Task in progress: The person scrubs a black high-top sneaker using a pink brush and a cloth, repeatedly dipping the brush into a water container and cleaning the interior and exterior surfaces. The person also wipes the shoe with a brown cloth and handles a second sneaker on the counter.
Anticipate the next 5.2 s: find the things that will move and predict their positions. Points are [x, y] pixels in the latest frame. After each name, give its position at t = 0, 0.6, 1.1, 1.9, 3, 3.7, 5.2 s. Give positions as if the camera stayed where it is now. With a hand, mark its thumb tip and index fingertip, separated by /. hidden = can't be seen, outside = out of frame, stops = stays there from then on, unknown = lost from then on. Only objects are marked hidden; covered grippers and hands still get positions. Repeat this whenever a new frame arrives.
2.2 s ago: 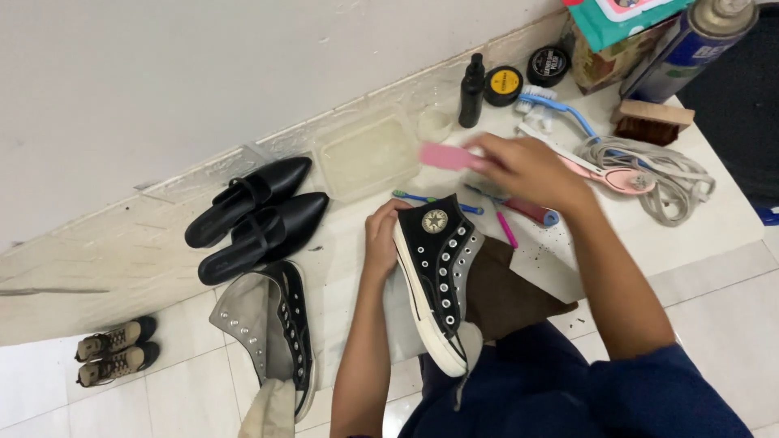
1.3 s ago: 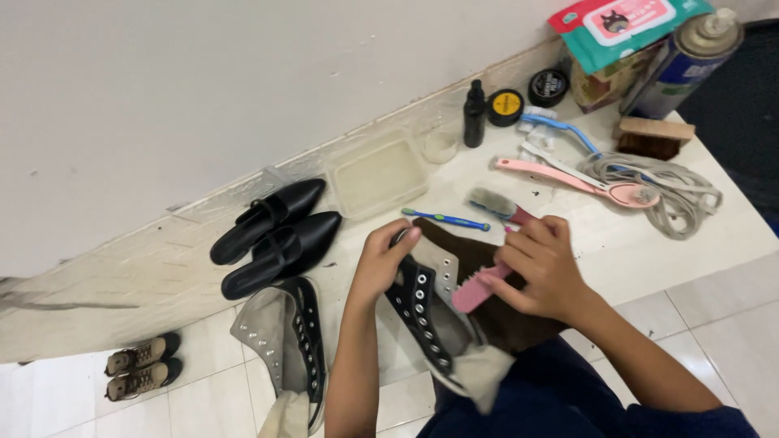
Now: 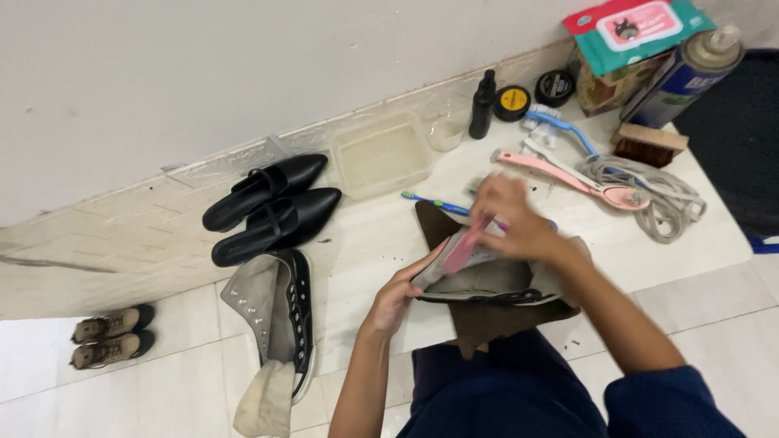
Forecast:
pink scrubbing brush: [470, 240] [410, 144] [436, 158] [472, 282] [480, 285] [452, 296] [444, 118]
black high-top sneaker: [489, 277] [483, 277] [484, 282] [497, 299] [501, 302] [487, 296] [479, 296]
left hand: [421, 296]/[448, 246] [441, 279]/[447, 236] [424, 269]/[435, 258] [436, 287]/[448, 271] [434, 290]/[446, 273] [427, 286]/[433, 269] [428, 324]/[441, 275]
right hand: [464, 244]/[478, 225] [407, 143]/[416, 129] [434, 149]/[451, 147] [467, 229]/[476, 245] [465, 233]/[485, 248] [441, 243]/[447, 252] [463, 112]/[459, 114]

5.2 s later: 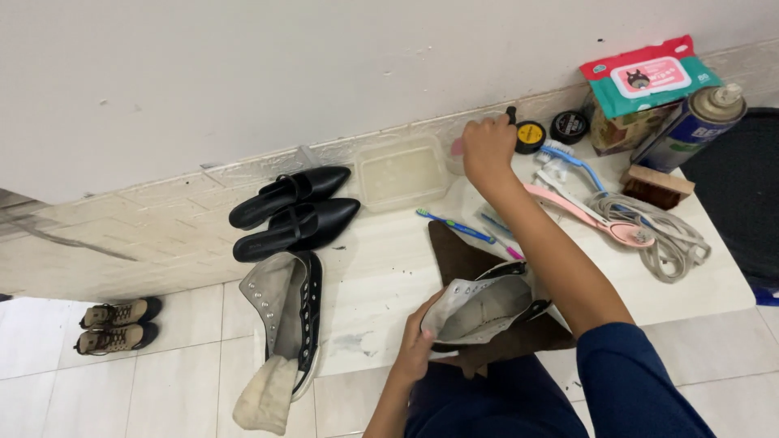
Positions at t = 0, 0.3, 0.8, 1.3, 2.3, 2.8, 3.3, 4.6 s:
pink scrubbing brush: [464, 145] [481, 197] [455, 313] [453, 324] [467, 301] [445, 173] [416, 171] hidden
black high-top sneaker: [484, 309] [485, 306] [489, 319] [493, 327] [499, 322] [494, 314] [479, 309] [484, 281]
left hand: [433, 330]/[449, 288] [420, 315]/[449, 286] [403, 309]/[459, 271] [388, 308]/[462, 282] [384, 298]/[456, 263] [352, 314]/[414, 255] [428, 334]/[427, 296] [414, 297]/[441, 252]
right hand: [481, 140]/[478, 142] [481, 196]/[498, 190] [454, 311]/[462, 297] [452, 319]/[455, 301] [462, 311]/[462, 289] [441, 172]/[464, 163] [420, 166]/[435, 154] [471, 273]/[478, 280]

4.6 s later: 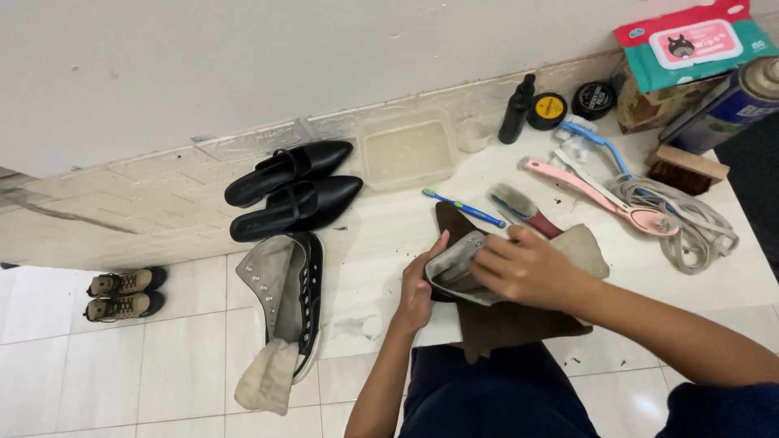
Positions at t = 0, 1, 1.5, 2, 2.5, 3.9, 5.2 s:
pink scrubbing brush: hidden hidden [476, 243] [489, 235] [480, 239] [474, 246] [582, 165]
black high-top sneaker: [489, 270] [497, 270] [495, 265] [497, 265] [498, 267] [496, 264] [453, 269]
left hand: [415, 286]/[445, 238] [399, 245]/[479, 224] [405, 237]/[472, 224] [409, 238]/[475, 218] [407, 237]/[476, 222] [404, 232]/[474, 220] [408, 227]/[408, 213]
right hand: [476, 263]/[484, 270] [461, 254]/[471, 258] [471, 241]/[480, 250] [490, 231]/[493, 238] [483, 233]/[491, 240] [473, 238]/[482, 240] [588, 169]/[607, 165]

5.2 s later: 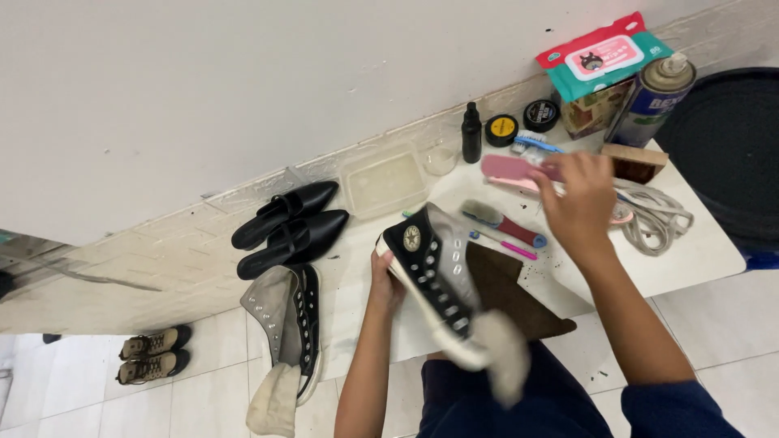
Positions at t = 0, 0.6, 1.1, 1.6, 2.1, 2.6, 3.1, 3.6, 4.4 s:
pink scrubbing brush: [521, 169] [472, 145] [438, 128] [401, 160] [430, 240] [424, 239] [414, 232] [413, 233] [416, 222]
black high-top sneaker: [441, 282] [435, 281] [463, 292] [444, 295] [437, 294] [438, 297] [446, 296] [451, 301] [449, 293]
left hand: [393, 247]/[394, 236] [405, 233]/[414, 221] [415, 236]/[428, 221] [393, 209]/[444, 219] [373, 226]/[446, 221] [367, 223]/[441, 213] [377, 226]/[447, 221] [377, 231]/[443, 214] [378, 233]/[445, 213]
right hand: [527, 171]/[542, 166] [439, 138]/[441, 140] [453, 123]/[447, 119] [412, 153]/[409, 147] [436, 235]/[441, 237] [422, 238]/[424, 229] [408, 225]/[418, 227] [403, 221]/[417, 225] [406, 216]/[416, 215]

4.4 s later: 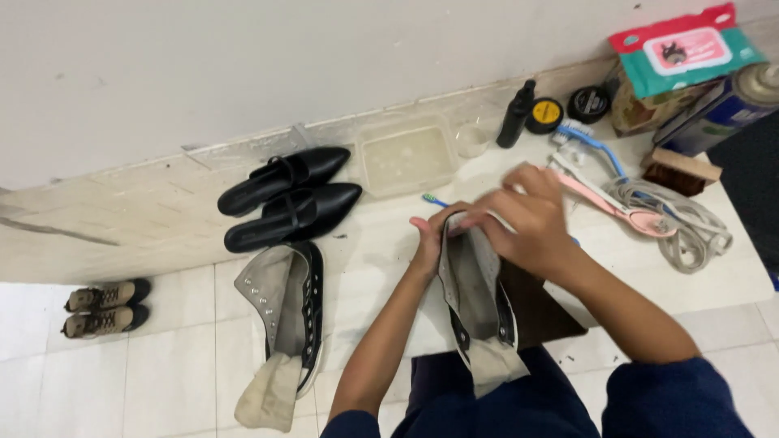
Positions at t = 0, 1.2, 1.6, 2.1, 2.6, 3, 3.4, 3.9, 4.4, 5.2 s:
pink scrubbing brush: [470, 220] [477, 225] [467, 221] [474, 198] [483, 125] [498, 118] [484, 235] [483, 224] [482, 225] [511, 193]
left hand: [405, 220]/[478, 204] [402, 227]/[475, 210] [403, 222]/[470, 206] [398, 223]/[464, 207] [406, 212]/[476, 224] [423, 208]/[476, 226] [416, 212]/[479, 220] [412, 213]/[477, 217] [410, 211]/[480, 214] [417, 211]/[477, 215]
right hand: [458, 212]/[471, 213] [462, 217]/[482, 217] [456, 215]/[477, 219] [468, 194]/[484, 186] [492, 110]/[499, 109] [501, 109]/[516, 109] [478, 227]/[498, 229] [483, 215]/[503, 212] [484, 211]/[504, 209] [520, 176]/[542, 180]

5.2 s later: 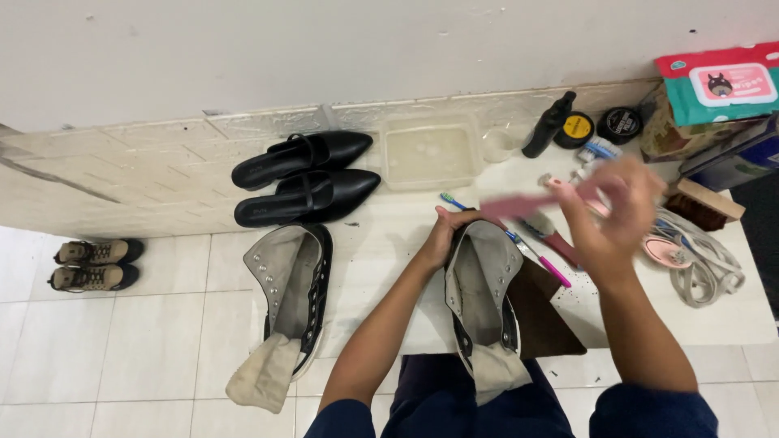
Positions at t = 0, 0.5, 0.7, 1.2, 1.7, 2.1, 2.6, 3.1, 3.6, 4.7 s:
pink scrubbing brush: [542, 201] [497, 250] [492, 247] [498, 241] [486, 245] [491, 241] [493, 240] [501, 242] [502, 243] [543, 195]
left hand: [437, 207]/[494, 219] [437, 209]/[508, 229] [450, 207]/[501, 226] [446, 208]/[498, 220] [448, 211]/[503, 224] [457, 214]/[504, 229] [456, 214]/[502, 229] [458, 213]/[503, 225] [454, 214]/[505, 230] [449, 217]/[502, 231]
right hand: [554, 185]/[575, 192] [495, 248]/[503, 255] [492, 247]/[503, 253] [501, 235]/[515, 243] [488, 244]/[498, 250] [486, 235]/[503, 244] [489, 240]/[502, 249] [492, 240]/[503, 247] [489, 239]/[502, 249] [546, 179]/[575, 180]

